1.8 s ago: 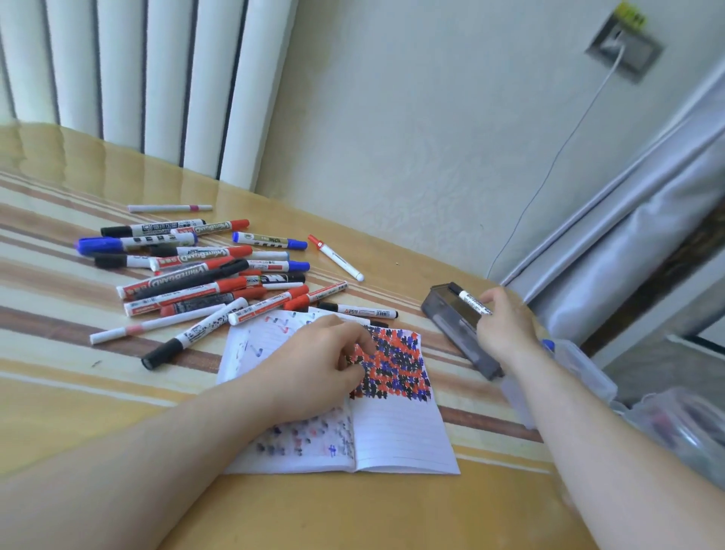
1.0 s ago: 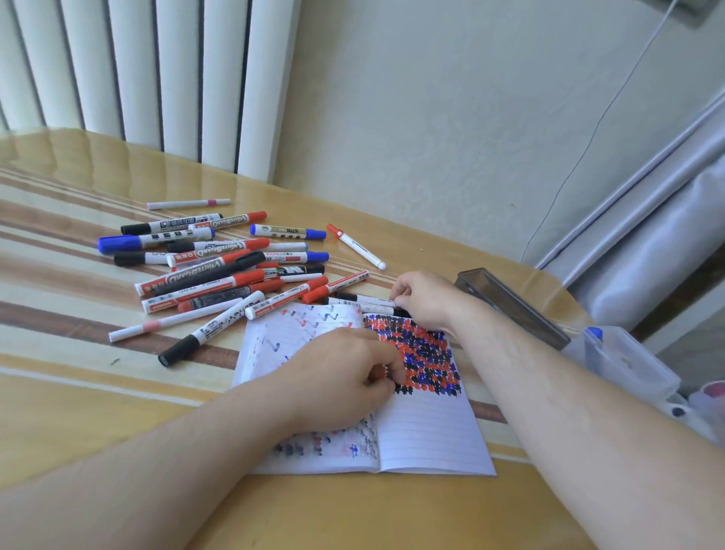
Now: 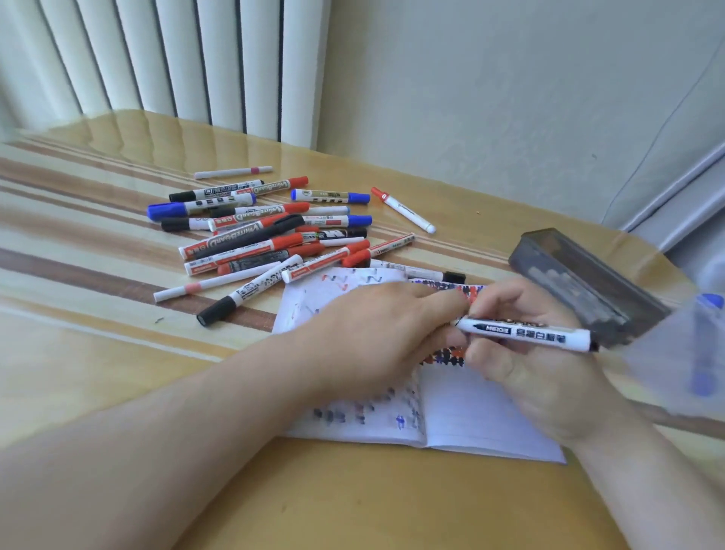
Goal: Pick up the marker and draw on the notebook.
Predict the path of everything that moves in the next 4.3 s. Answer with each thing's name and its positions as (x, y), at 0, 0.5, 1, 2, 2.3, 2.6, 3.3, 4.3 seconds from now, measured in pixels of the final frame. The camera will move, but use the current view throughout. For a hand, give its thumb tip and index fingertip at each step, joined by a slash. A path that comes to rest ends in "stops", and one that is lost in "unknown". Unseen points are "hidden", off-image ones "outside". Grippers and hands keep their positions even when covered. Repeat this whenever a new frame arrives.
black whiteboard marker: (515, 331) (647, 338) (568, 347) (564, 351) (566, 347) (610, 332) (550, 326) (552, 252)
black marker cap: (413, 253) (423, 278) (436, 311) (436, 311) (439, 309) (434, 303) (447, 318) (509, 215)
left hand: (460, 323)/(438, 321) (473, 393)/(465, 308) (466, 400)/(456, 334) (466, 400)/(458, 334) (466, 392)/(460, 318) (425, 315)/(423, 295) (436, 335)/(442, 311) (452, 316)/(444, 230)
right hand: (469, 355)/(482, 327) (546, 329)/(539, 316) (485, 356)/(501, 359) (481, 359)/(499, 363) (484, 359)/(504, 363) (533, 323)/(518, 309) (532, 323)/(513, 317) (547, 276)/(550, 277)

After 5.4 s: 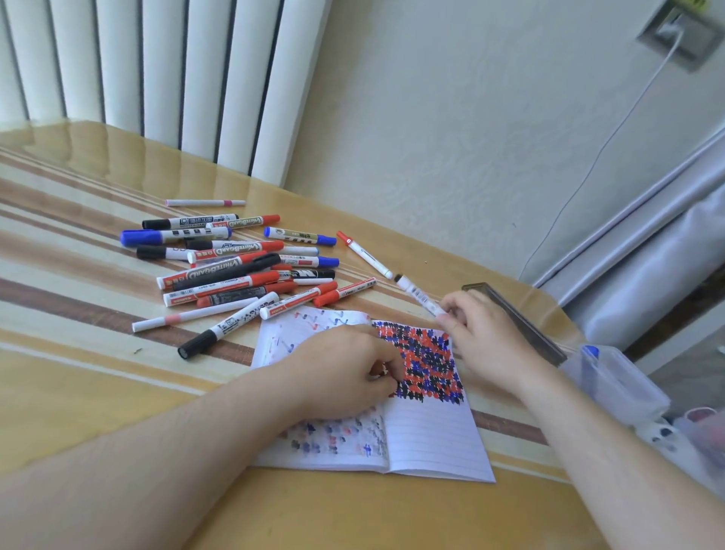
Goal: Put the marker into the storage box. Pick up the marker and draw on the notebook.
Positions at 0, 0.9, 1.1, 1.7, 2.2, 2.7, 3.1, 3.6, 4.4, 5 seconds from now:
black whiteboard marker: (425, 299) (492, 376) (499, 373) (499, 398) (509, 401) (502, 398) (501, 400) (497, 400) (502, 379) (461, 383)
black marker cap: hidden hidden hidden hidden (367, 346) (366, 346) (367, 346) (367, 347) (373, 353) (377, 364)
left hand: (397, 376)/(405, 369) (432, 382)/(418, 383) (440, 376)/(428, 383) (444, 408)/(432, 363) (420, 435)/(418, 374) (423, 434)/(418, 374) (422, 433)/(417, 373) (422, 432)/(415, 372) (399, 370)/(395, 354) (414, 387)/(415, 375)
right hand: (438, 312)/(437, 315) (434, 371)/(442, 373) (440, 367)/(448, 369) (443, 383)/(458, 383) (452, 395)/(460, 397) (450, 395)/(465, 400) (449, 399)/(465, 405) (446, 399)/(462, 405) (514, 384)/(465, 365) (457, 379)/(442, 369)

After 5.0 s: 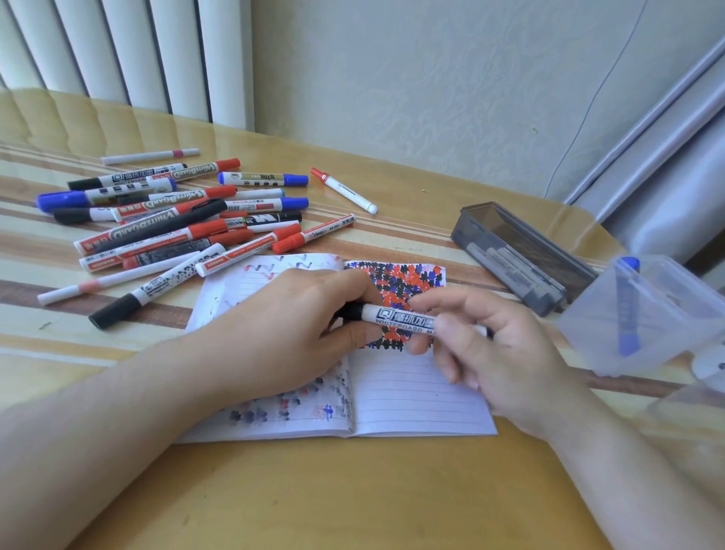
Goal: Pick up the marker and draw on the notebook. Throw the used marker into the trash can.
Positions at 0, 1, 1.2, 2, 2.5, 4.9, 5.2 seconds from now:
black whiteboard marker: (413, 321) outside outside hidden hidden hidden hidden
black marker cap: (350, 311) (522, 544) outside hidden hidden hidden hidden
white retractable marker with red button: (344, 191) (344, 191) (344, 191) (344, 191) (344, 191) (495, 308) (523, 263)
left hand: (380, 333)/(379, 318) outside outside outside (489, 399)/(509, 397) (373, 339)/(388, 319) (379, 370)/(393, 323)
right hand: (435, 317)/(413, 307) outside outside outside (592, 521)/(591, 533) (447, 259)/(418, 266) (493, 253)/(480, 266)

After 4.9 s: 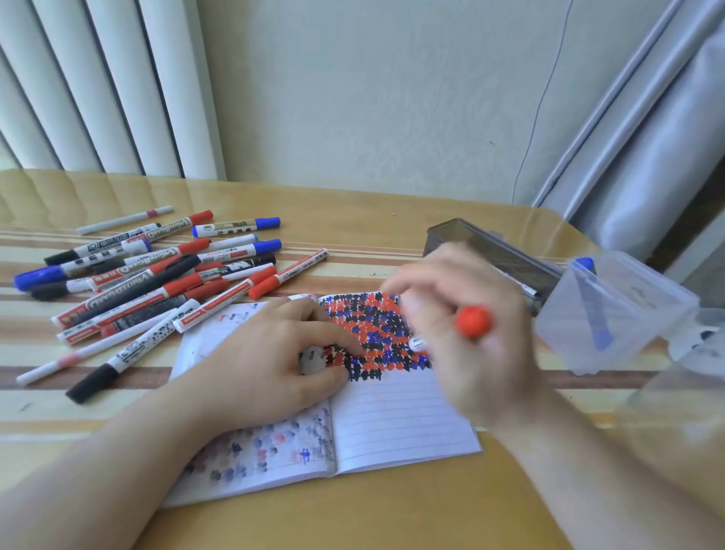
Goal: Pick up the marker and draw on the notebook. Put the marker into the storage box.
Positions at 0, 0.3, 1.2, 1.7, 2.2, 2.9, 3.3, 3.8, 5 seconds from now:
white retractable marker with red button: (450, 331) (469, 287) (457, 346) (456, 349) (460, 345) (496, 316) (512, 312) (547, 320) (715, 401)
left hand: (348, 373)/(363, 350) (356, 404)/(368, 354) (355, 406)/(365, 351) (355, 405)/(365, 351) (356, 405)/(366, 352) (357, 406)/(368, 352) (356, 407)/(367, 355) (352, 410)/(364, 359) (255, 286)/(263, 270)
right hand: (398, 292)/(374, 301) (434, 284)/(431, 294) (409, 354)/(418, 364) (407, 359)/(419, 367) (410, 353)/(427, 366) (530, 248)/(481, 290) (541, 246)/(506, 299) (561, 359)/(542, 323) (364, 327)/(350, 312)

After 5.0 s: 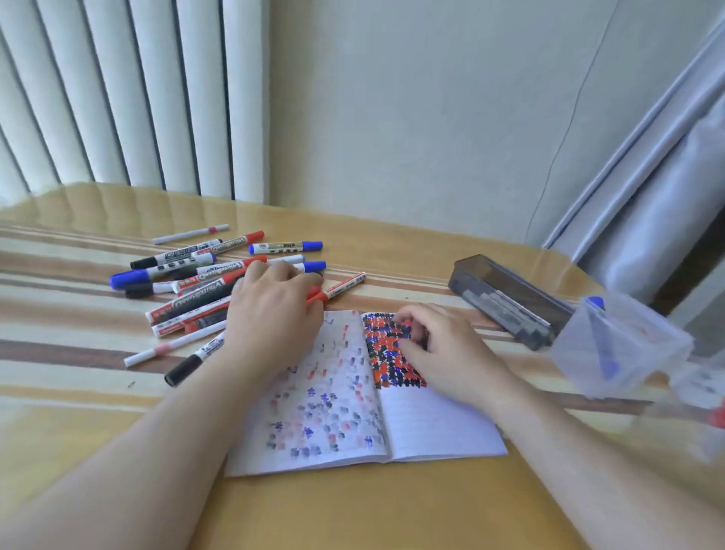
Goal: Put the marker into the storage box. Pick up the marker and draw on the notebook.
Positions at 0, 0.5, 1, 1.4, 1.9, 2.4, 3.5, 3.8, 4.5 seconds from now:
slim red whiteboard marker: (338, 289) (332, 295) (446, 325) (457, 328) (494, 367) (489, 368) (485, 369) (488, 365) (460, 350)
red marker cap: (316, 298) hidden hidden hidden hidden (373, 333) (373, 333) (373, 333) (380, 338)
left hand: (312, 299)/(318, 286) (319, 296)/(304, 293) (412, 337)/(413, 339) (424, 341)/(434, 351) (430, 401)/(419, 331) (424, 404)/(412, 350) (425, 403)/(411, 350) (425, 403)/(414, 344) (389, 345)/(386, 332)
right hand: (404, 341)/(393, 327) (405, 338)/(403, 328) (417, 324)/(398, 299) (421, 308)/(391, 311) (450, 362)/(449, 356) (447, 376)/(453, 378) (446, 377)/(456, 378) (451, 372)/(460, 375) (492, 344)/(440, 335)

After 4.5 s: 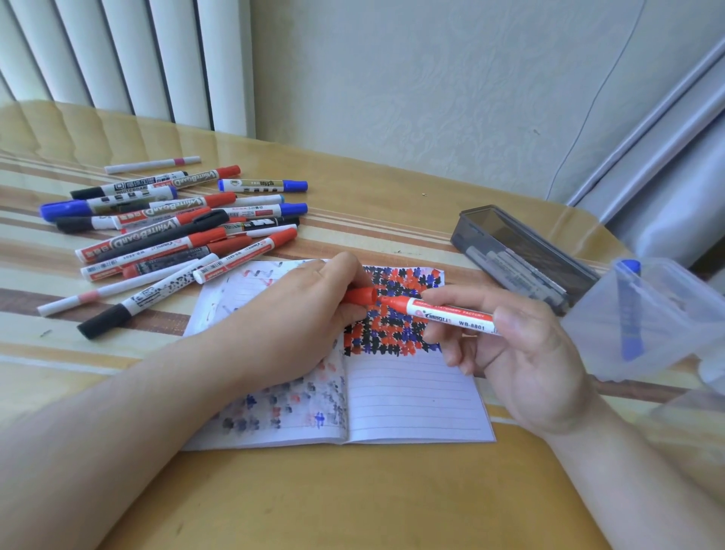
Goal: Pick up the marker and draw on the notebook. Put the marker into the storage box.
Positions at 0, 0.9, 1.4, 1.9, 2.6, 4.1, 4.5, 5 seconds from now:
slim red whiteboard marker: (451, 316) (396, 351) outside outside hidden hidden hidden hidden
red marker cap: (359, 296) (358, 333) (691, 311) outside hidden hidden hidden hidden
red and white whiteboard marker: (245, 255) (245, 255) (245, 255) (245, 255) hidden (531, 292) (497, 332) (494, 334)
red marker cap: (283, 236) (283, 236) (283, 236) (283, 236) (281, 236) hidden (348, 288) (347, 289)
left hand: (364, 305)/(363, 289) (414, 391)/(385, 361) (394, 380)/(419, 323) (376, 377)/(390, 350) (249, 249)/(269, 230) (389, 372)/(391, 293) (392, 381)/(395, 314) (393, 380)/(394, 313)
right hand: (491, 312)/(426, 296) (395, 349)/(400, 336) outside outside (364, 304)/(344, 287) (462, 301)/(467, 292) (439, 339)/(460, 343) (440, 342)/(464, 346)

